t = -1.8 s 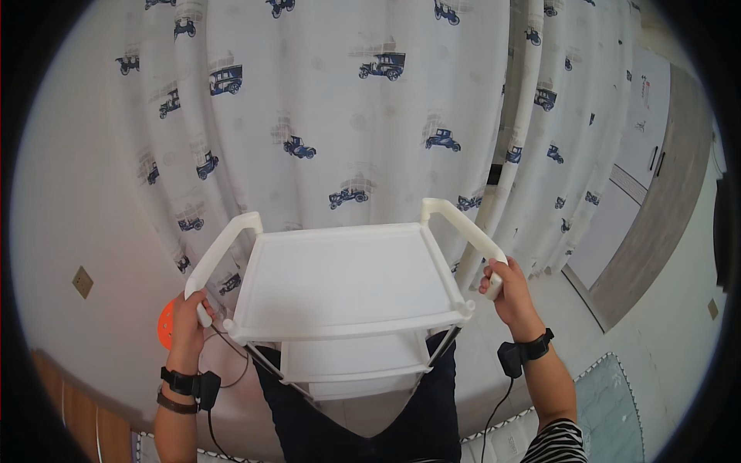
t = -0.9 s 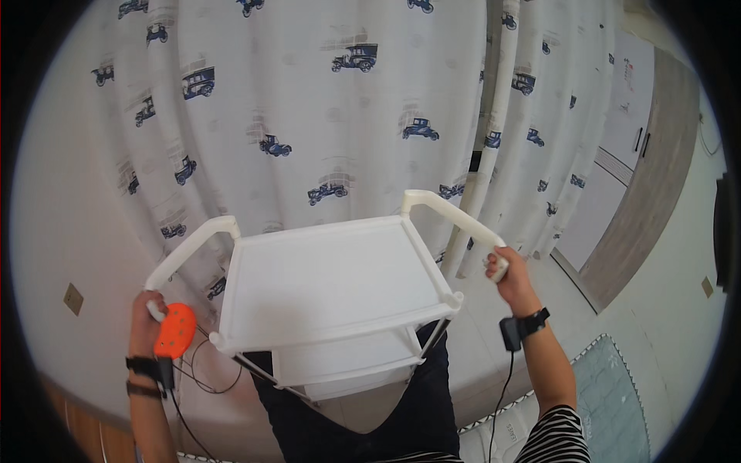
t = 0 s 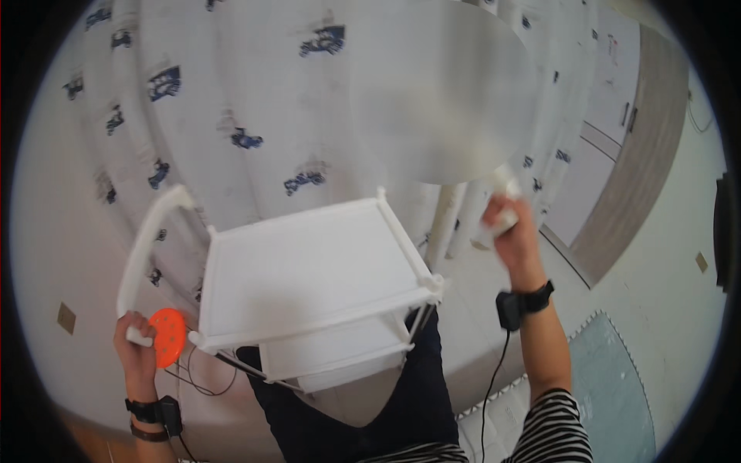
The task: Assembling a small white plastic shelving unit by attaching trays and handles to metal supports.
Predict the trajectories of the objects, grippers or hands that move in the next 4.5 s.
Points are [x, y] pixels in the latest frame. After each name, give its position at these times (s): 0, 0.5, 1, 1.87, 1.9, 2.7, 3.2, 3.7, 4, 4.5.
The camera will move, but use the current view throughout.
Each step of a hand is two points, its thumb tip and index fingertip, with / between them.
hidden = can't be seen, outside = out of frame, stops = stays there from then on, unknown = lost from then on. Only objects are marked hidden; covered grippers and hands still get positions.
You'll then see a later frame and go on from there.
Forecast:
white plastic handle: [142, 245] [338, 302] [470, 341] [453, 336] [452, 337] [587, 443] outside outside outside hidden
white plastic handle: [507, 191] [528, 321] [499, 335] [469, 333] [468, 333] [596, 441] outside outside outside hidden
left hand: [127, 313]/[132, 313] [316, 403]/[309, 379] [425, 424]/[418, 395] [429, 431]/[424, 391] [429, 432]/[424, 392] [380, 412]/[383, 400] [375, 411]/[376, 401] [341, 406]/[339, 396] [185, 380]/[183, 368] [211, 341]/[217, 333]
right hand: [514, 201]/[508, 204] [490, 384]/[493, 373] [436, 416]/[450, 397] [430, 406]/[444, 391] [430, 407]/[445, 390] [578, 449]/[580, 453] outside [558, 443]/[563, 445] [496, 334]/[489, 328] [433, 295]/[433, 281]

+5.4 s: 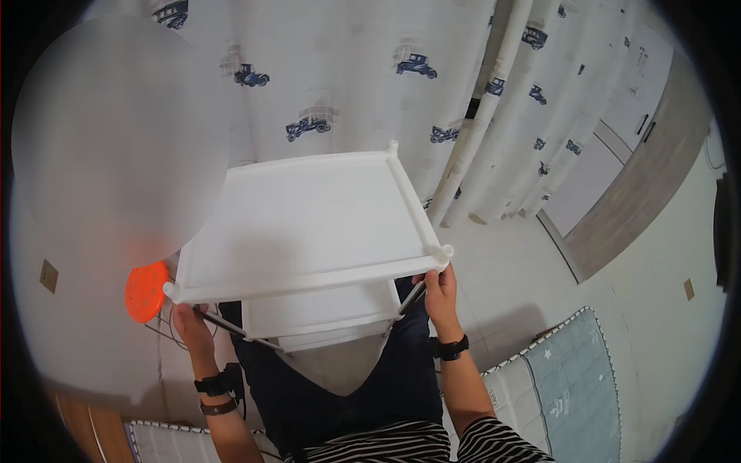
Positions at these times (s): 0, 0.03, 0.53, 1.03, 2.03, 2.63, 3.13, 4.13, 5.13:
white plastic tray: [303, 226] [303, 225] [310, 223] [310, 222] [310, 224] [310, 224] [310, 224] [312, 220] [309, 207]
left hand: [180, 303]/[190, 289] [180, 303]/[190, 289] [182, 301]/[189, 284] [177, 296]/[189, 289] [195, 307]/[196, 296] [196, 300]/[188, 292] [194, 299]/[190, 294] [185, 301]/[179, 287] [173, 280]/[178, 274]
right hand: [432, 269]/[427, 258] [431, 270]/[426, 258] [438, 265]/[430, 253] [436, 263]/[433, 253] [445, 259]/[436, 247] [441, 264]/[432, 251] [439, 266]/[431, 252] [437, 270]/[430, 256] [440, 243]/[431, 235]

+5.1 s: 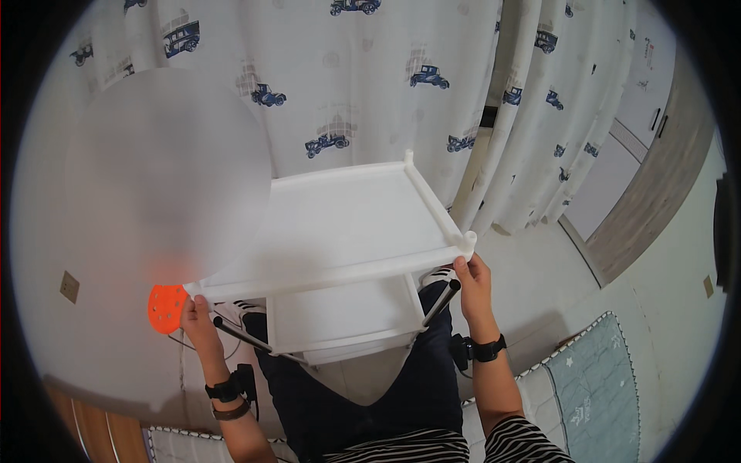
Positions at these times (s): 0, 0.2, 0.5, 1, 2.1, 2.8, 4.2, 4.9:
white plastic tray: [330, 225] [331, 225] [332, 233] [341, 239] [316, 242] [313, 235] [318, 243] [330, 234]
white shelf frame with metal posts: [344, 317] [344, 317] [344, 317] [344, 317] [344, 317] [324, 335] [322, 341] [327, 337]
left hand: [197, 297]/[202, 291] [216, 306]/[209, 292] [245, 331]/[230, 308] [262, 342]/[252, 328] [225, 293]/[226, 284] [233, 220]/[236, 211] [241, 218]/[247, 223] unknown
right hand: [459, 257]/[450, 249] [468, 247]/[455, 245] [478, 237]/[463, 237] [483, 232]/[469, 232] [333, 293]/[319, 284] [322, 283]/[312, 276] [323, 300]/[327, 282] [358, 276]/[357, 259]

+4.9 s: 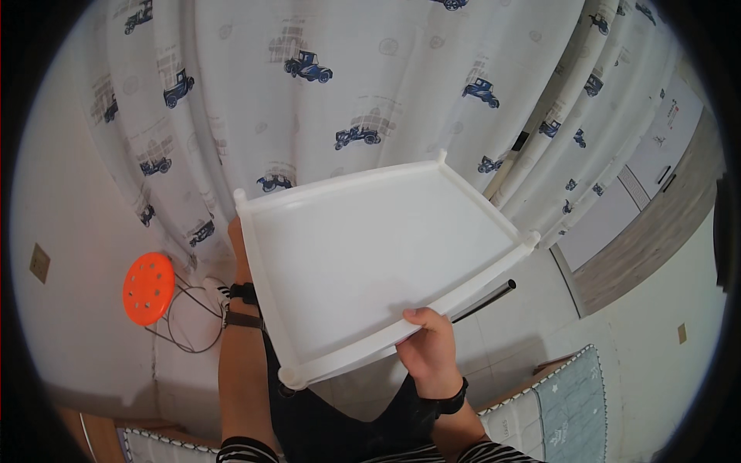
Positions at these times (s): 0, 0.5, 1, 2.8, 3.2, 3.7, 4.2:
white plastic tray: [376, 257] [370, 262] [348, 276] [359, 260] [378, 271] [393, 274] [389, 276]
white shelf frame with metal posts: [356, 372] [362, 370] [334, 383] [346, 367] [480, 327] [394, 373] [375, 345]
right hand: [411, 312]/[404, 289] [397, 324]/[391, 300] [361, 347]/[365, 319] [380, 318]/[379, 300] [395, 342]/[397, 316] [390, 344]/[372, 321] [359, 346]/[346, 326]

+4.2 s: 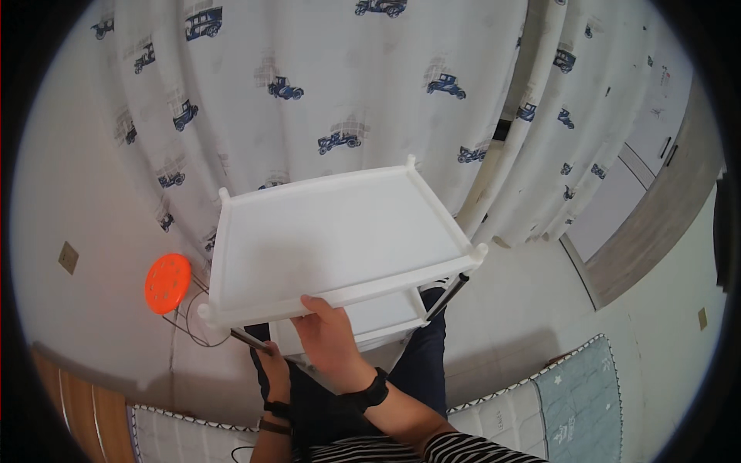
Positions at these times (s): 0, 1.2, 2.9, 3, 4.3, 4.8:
white plastic tray: [333, 241] [318, 241] [320, 211] [319, 214] [320, 206] [329, 241]
white shelf frame with metal posts: [359, 324] [342, 328] [333, 320] [334, 322] [334, 319] [342, 343]
left hand: [274, 344]/[266, 340] [270, 297]/[254, 269] [254, 216]/[260, 206] [256, 222]/[261, 210] [256, 215]/[264, 200] [283, 290]/[276, 265]
right hand: [308, 298]/[300, 282] [507, 272]/[499, 267] [411, 208]/[410, 217] [410, 207]/[409, 216] [410, 212]/[409, 222] [406, 209]/[401, 212]

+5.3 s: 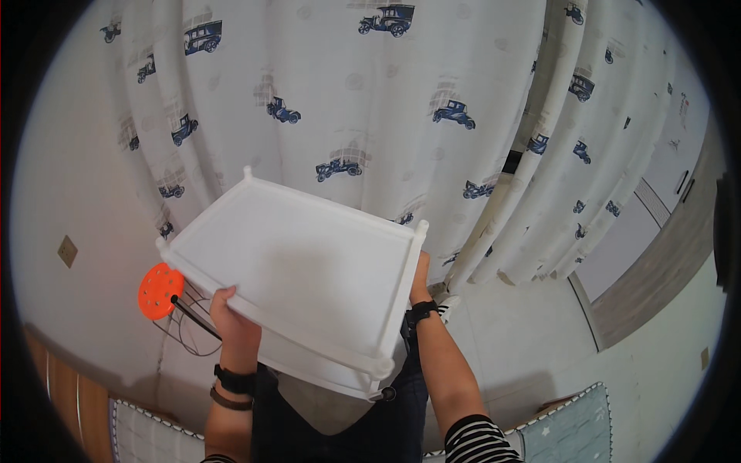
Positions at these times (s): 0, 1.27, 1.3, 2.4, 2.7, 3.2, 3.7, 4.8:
white plastic tray: [301, 269] [297, 268] [296, 263] [303, 267] [306, 239] [288, 280] [304, 296] [295, 294]
white shelf frame with metal posts: [318, 366] [316, 368] [315, 364] [315, 366] [320, 349] [311, 384] hidden [328, 398]
left hand: [232, 288]/[237, 265] [232, 291]/[237, 270] [229, 279]/[235, 259] [229, 280]/[235, 261] [239, 225]/[252, 220] [225, 318]/[231, 292] [276, 360]/[278, 334] [280, 359]/[288, 322]
right hand: [401, 250]/[397, 253] [403, 249]/[397, 256] [401, 250]/[398, 258] [403, 254]/[399, 260] [398, 260]/[399, 273] [393, 254]/[390, 259] [398, 259]/[394, 264] [403, 273]/[399, 277]

